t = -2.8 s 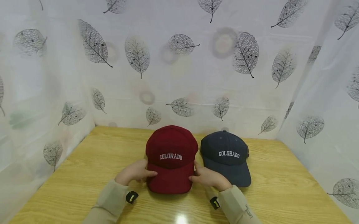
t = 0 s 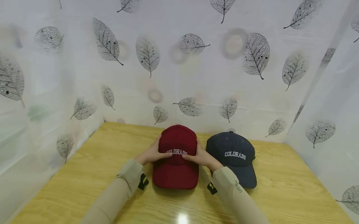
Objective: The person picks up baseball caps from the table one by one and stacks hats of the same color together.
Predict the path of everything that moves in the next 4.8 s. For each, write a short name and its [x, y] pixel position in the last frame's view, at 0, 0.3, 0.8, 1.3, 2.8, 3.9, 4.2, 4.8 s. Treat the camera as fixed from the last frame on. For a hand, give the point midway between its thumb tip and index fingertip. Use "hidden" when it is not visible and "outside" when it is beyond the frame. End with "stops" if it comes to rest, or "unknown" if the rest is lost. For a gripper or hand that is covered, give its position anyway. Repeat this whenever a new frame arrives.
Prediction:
red baseball caps stack: [177, 156] [176, 156] [178, 156] [177, 156] [178, 156] [175, 151] [174, 149] [173, 147]
left hand: [166, 144] [163, 148] [168, 149] [166, 151] [162, 174] [160, 169] [158, 166] [156, 165]
right hand: [189, 145] [192, 148] [190, 150] [192, 152] [195, 174] [190, 170] [188, 167] [186, 166]

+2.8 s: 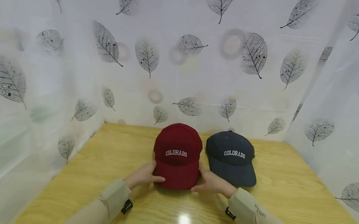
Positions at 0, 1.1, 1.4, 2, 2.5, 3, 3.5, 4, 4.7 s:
red baseball caps stack: [177, 156] [175, 151] [173, 149] stops
left hand: [162, 173] [160, 168] [158, 166] [156, 165] [169, 167] [193, 173] [208, 175] [219, 173] [219, 174]
right hand: [195, 173] [190, 169] [187, 166] [186, 166] [193, 166] [214, 164] [234, 167] [250, 170] [247, 174]

